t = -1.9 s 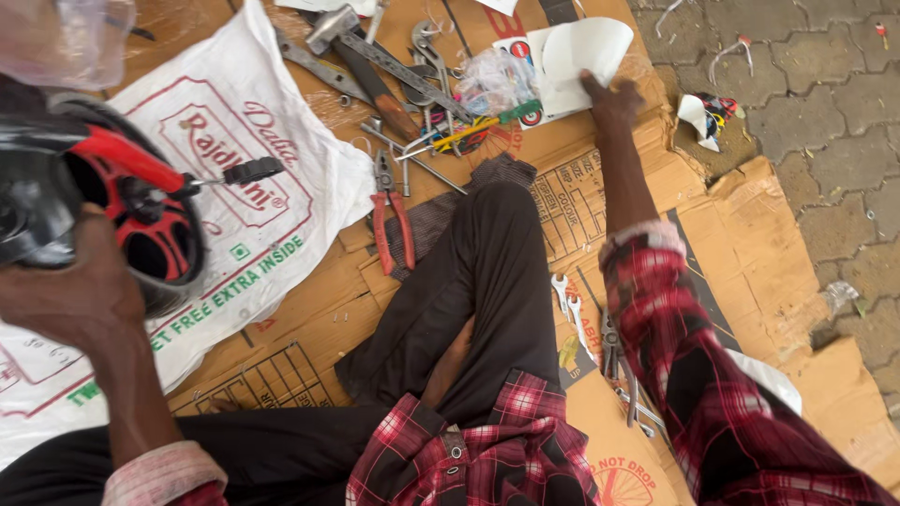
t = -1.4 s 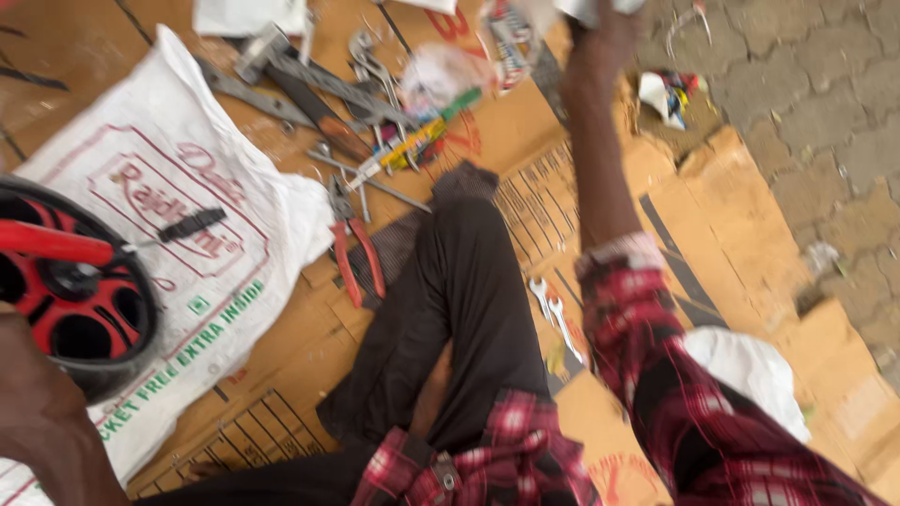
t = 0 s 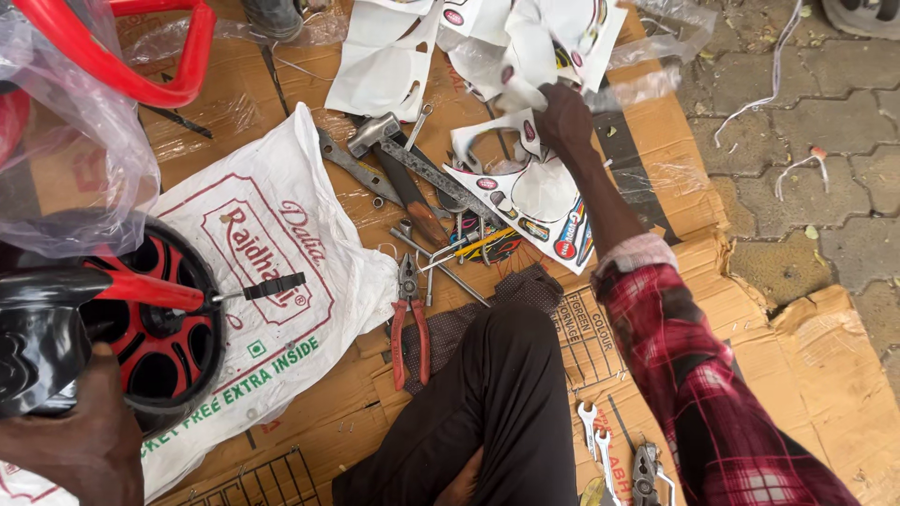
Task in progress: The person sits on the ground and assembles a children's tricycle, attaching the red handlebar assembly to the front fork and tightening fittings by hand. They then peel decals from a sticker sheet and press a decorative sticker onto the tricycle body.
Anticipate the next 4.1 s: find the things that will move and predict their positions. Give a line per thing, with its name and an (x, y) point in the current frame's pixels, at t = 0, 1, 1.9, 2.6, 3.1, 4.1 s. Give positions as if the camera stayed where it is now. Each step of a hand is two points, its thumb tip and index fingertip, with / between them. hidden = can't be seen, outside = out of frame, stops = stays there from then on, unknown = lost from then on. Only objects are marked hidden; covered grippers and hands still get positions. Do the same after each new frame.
red and black children's tricycle: (63, 309) (46, 314) (60, 314) (48, 323) (19, 297) (33, 376)
sheet of blue eye stickers: hidden hidden (501, 26) (506, 25) (490, 95) (224, 392)
crumpled white backing paper: (526, 67) (736, 111) (721, 115) stops
decal sheet with large oval cutouts: (584, 31) (619, 37) (636, 17) (701, 36) stops
left hand: (101, 356)/(54, 356) (105, 364)/(25, 384) (107, 356)/(43, 366) (106, 373)/(33, 381) (169, 316)/(61, 350) (164, 449)/(167, 405)
right hand: (530, 107)/(538, 90) (549, 55)/(606, 2) outside (507, 58)/(509, 54) (547, 113)/(537, 122) (527, 172)/(555, 142)

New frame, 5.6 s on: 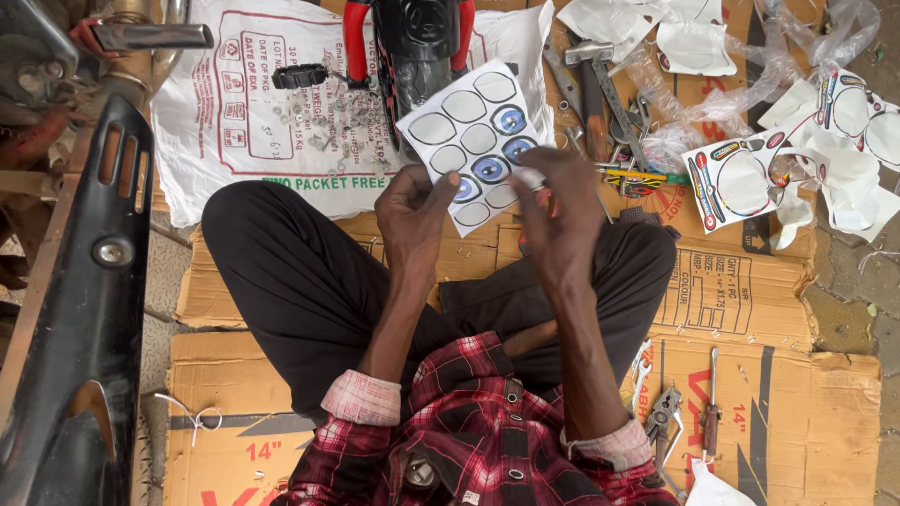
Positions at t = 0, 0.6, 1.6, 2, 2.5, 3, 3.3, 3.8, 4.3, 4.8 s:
sheet of blue eye stickers: (474, 145) (478, 173) (468, 190) (473, 181) (477, 193) (481, 183) (490, 205) (485, 200) (525, 197) (502, 222)
left hand: (458, 176)/(452, 184) (471, 196)/(464, 185) (469, 193)/(456, 182) (475, 199)/(455, 196) (480, 199)/(459, 188) (481, 202)/(456, 201) (483, 202)/(459, 201) (484, 204)/(461, 208) (483, 202)/(465, 202) (495, 211)/(477, 188)
right hand: (511, 183)/(525, 160) (476, 204)/(483, 178) (481, 206)/(504, 162) (487, 203)/(505, 169) (497, 198)/(516, 167) (492, 204)/(511, 164) (500, 202)/(518, 168) (492, 203)/(513, 174) (513, 198)/(528, 178) (514, 195)/(526, 177)

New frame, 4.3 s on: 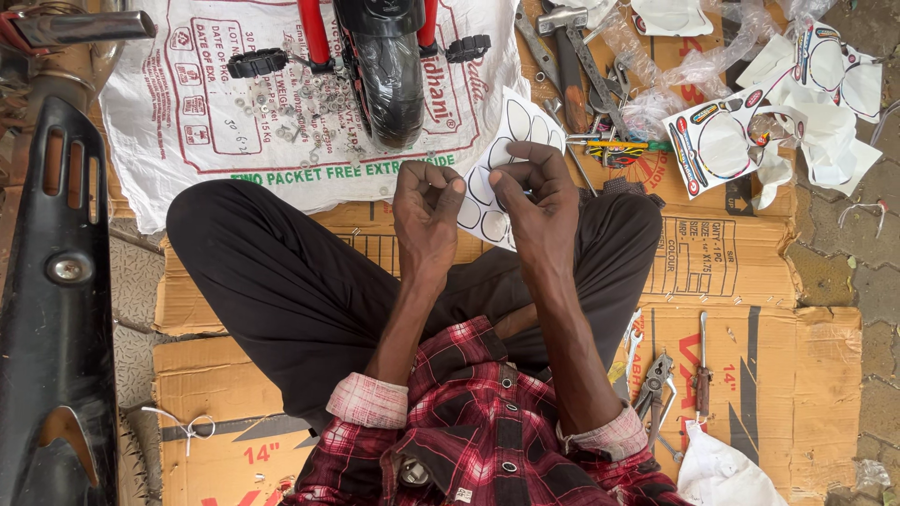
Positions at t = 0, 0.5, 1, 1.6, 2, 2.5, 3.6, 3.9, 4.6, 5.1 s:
red and black children's tricycle: (380, 31) (380, 31) (380, 31) (380, 31) (380, 31) (380, 31) outside outside outside outside
sheet of blue eye stickers: (506, 176) (484, 203) (462, 200) (472, 210) (475, 224) (444, 219) stops
blue eye sticker: hidden hidden hidden hidden (502, 162) (471, 170) outside outside outside outside
left hand: (463, 184)/(445, 184) (476, 192)/(456, 169) (464, 183)/(447, 163) (442, 174)/(428, 162) (471, 175)/(477, 172) (460, 175)/(457, 176) outside outside outside outside
right hand: (493, 177)/(508, 155) (495, 174)/(505, 155) (469, 192)/(473, 186) (517, 172)/(516, 169) (511, 184)/(518, 170) (491, 172)/(490, 174) outside outside outside outside

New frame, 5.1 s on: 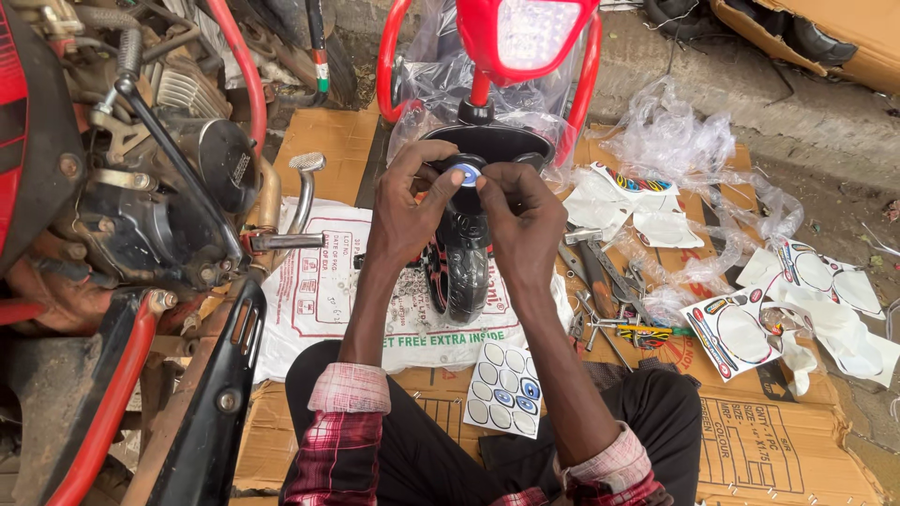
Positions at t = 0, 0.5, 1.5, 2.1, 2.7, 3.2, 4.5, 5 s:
red and black children's tricycle: (475, 148) (475, 148) (482, 208) (472, 239) stops
sheet of blue eye stickers: (503, 389) (503, 389) (505, 396) (499, 386) (488, 338) (518, 308) (497, 323) (500, 338)
blue eye sticker: (464, 174) (463, 172) (429, 183) hidden hidden hidden hidden hidden
left hand: (461, 173)/(452, 151) (458, 167)/(450, 154) (437, 193)/(424, 169) (399, 247)/(393, 232) (467, 335)/(467, 331) (502, 348)/(499, 339) (472, 341)/(478, 335) (471, 346)/(471, 337)
right hand: (483, 180)/(485, 177) (481, 176)/(498, 168) (513, 389)/(522, 371) (515, 414)/(511, 395) (544, 379)/(537, 341) (549, 342)/(565, 314) (527, 362)/(542, 333) (545, 355)/(547, 331)

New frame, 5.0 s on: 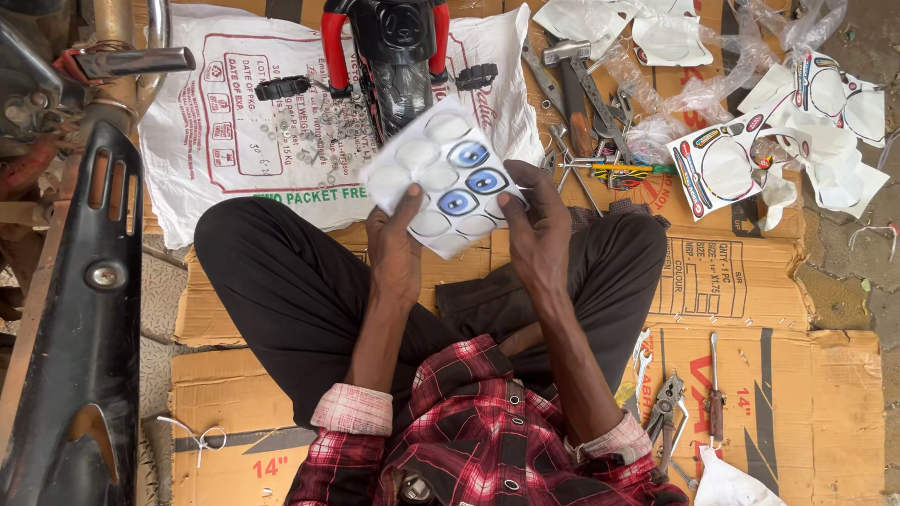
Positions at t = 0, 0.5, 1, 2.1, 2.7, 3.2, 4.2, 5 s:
sheet of blue eye stickers: (444, 179) (462, 222) (450, 224) (428, 225) (429, 224) (438, 223) (453, 227) (439, 226)
blue eye sticker: hidden hidden hidden hidden hidden hidden (462, 204) (503, 54)
left hand: (415, 189)/(417, 179) (441, 212)/(433, 183) (445, 209)/(438, 188) (447, 208)/(430, 180) (452, 210)/(437, 194) (451, 212)/(433, 183) (455, 188)/(455, 186) (429, 101)/(397, 55)
right hand: (501, 196)/(505, 168) (504, 181)/(489, 171) (482, 181)/(480, 178) (455, 215)/(457, 201) (464, 210)/(462, 203) (479, 202)/(480, 206) (487, 214)/(482, 200) (527, 62)/(526, 64)

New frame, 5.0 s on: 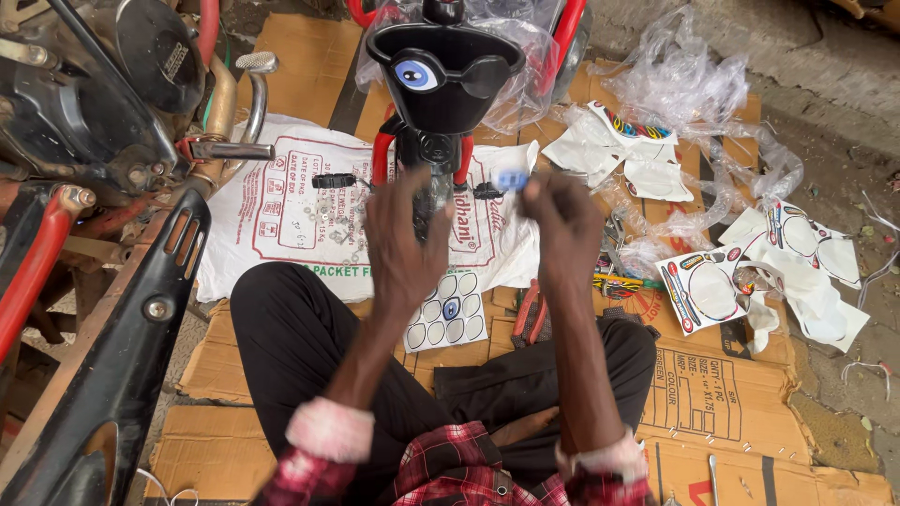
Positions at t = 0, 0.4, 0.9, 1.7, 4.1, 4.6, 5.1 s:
red and black children's tricycle: (439, 112) (445, 107) (449, 102) (457, 61) hidden hidden (463, 121)
blue eye sticker: (510, 180) (495, 88) (486, 80) (486, 82) hidden hidden (472, 76)
left hand: (449, 207)/(428, 172) (398, 107)/(415, 30) (435, 113)/(439, 42) (481, 94)/(466, 71) unknown
right hand: (529, 188)/(529, 189) (520, 88)/(518, 90) (508, 78)/(508, 77) (508, 84)/(507, 84) (440, 328)/(437, 324) (444, 325)/(440, 322) (447, 323)/(443, 323)

